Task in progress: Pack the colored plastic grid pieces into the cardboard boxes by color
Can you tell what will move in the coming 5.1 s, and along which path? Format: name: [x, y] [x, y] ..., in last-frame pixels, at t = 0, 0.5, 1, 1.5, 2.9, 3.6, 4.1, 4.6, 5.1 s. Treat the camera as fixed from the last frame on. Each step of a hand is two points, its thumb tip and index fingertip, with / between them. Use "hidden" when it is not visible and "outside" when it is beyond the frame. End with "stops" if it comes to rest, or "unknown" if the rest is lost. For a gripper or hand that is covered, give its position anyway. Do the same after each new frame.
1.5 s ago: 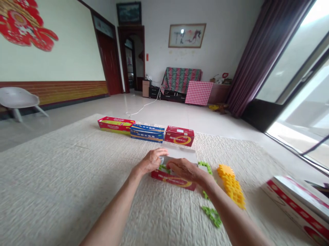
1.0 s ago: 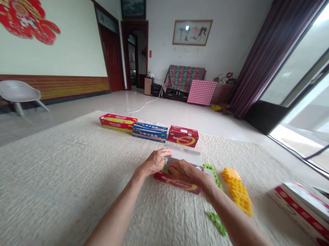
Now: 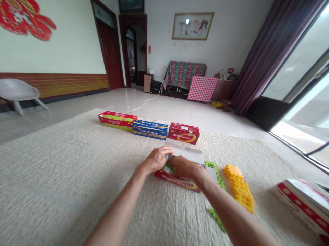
green square grid piece: [215, 195] [215, 195] [215, 195] [215, 195] [215, 195] [215, 195] [215, 195] [219, 193] [202, 215]
right hand: [171, 173]/[172, 168] [173, 174]/[175, 172] [180, 169]/[175, 174] [179, 170]/[180, 175] [233, 183]/[227, 179] [222, 193]/[219, 185] [222, 192]/[220, 189] [227, 193]/[222, 189] [208, 222]/[200, 207]

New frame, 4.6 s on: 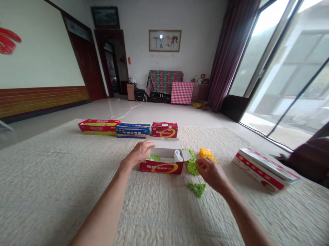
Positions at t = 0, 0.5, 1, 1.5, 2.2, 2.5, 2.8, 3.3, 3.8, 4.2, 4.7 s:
green square grid piece: [193, 168] [181, 189] [179, 168] [171, 154] [166, 161] stops
green square grid piece: hidden hidden hidden [192, 168] [192, 168] [192, 168] [192, 167] [192, 165] [158, 150] [154, 154] [155, 157]
right hand: [198, 166]/[195, 165] [185, 193]/[179, 183] [182, 175]/[175, 165] [174, 159]/[168, 151] [196, 158]/[193, 156] [196, 164]/[192, 160] [191, 172]/[190, 160] [195, 169]/[193, 159] [159, 156]/[157, 147] [156, 153]/[155, 144] [164, 154]/[163, 160]

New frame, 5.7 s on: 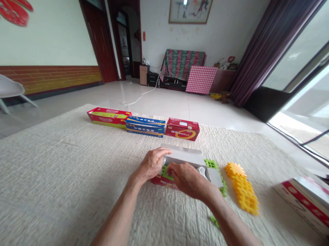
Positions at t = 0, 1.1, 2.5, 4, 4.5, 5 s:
green square grid piece: hidden [218, 196] [197, 173] [186, 178] stops
green square frame piece: hidden hidden hidden [218, 190] [215, 198] [238, 185]
right hand: [176, 173]/[174, 179] [221, 191]/[220, 191] [204, 185]/[201, 174] [218, 192]/[216, 182] [217, 207]/[216, 194] [233, 190]/[232, 179]

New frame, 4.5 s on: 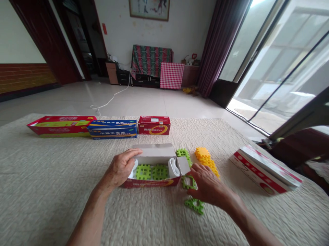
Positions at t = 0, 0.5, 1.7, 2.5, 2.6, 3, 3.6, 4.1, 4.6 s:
green square frame piece: [189, 182] [204, 165] [144, 172] stops
green solid square piece: hidden hidden [189, 158] [190, 180] [191, 180] [191, 158] [162, 168] [161, 173] [161, 173]
right hand: [190, 190]/[189, 179] [200, 171]/[199, 161] [192, 162]/[185, 155] [190, 183]/[185, 174] [191, 186]/[187, 178] [190, 166]/[186, 153] [166, 175]/[159, 161] [194, 159]/[188, 152] [190, 165]/[188, 161]

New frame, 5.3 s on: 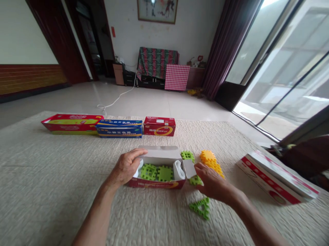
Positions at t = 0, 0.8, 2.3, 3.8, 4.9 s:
green square grid piece: [196, 180] [152, 165] [149, 172] hidden hidden
green square lattice piece: [188, 156] [188, 156] [180, 150] [150, 171] [150, 171]
green square grid piece: hidden hidden hidden [187, 156] [166, 172]
right hand: [200, 185]/[193, 178] [154, 174]/[151, 165] [183, 153]/[181, 149] [189, 160]/[184, 156] [171, 179]/[166, 170]

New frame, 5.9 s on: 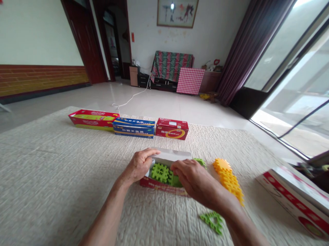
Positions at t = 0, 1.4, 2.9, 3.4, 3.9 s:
green square lattice piece: [199, 163] [160, 171] stops
green square frame piece: hidden [197, 162] [184, 162] [175, 177] [176, 177]
right hand: [181, 170]/[177, 175] [168, 178]/[163, 169] [190, 169]/[184, 155] [184, 180]/[177, 168] [229, 209]/[222, 206]

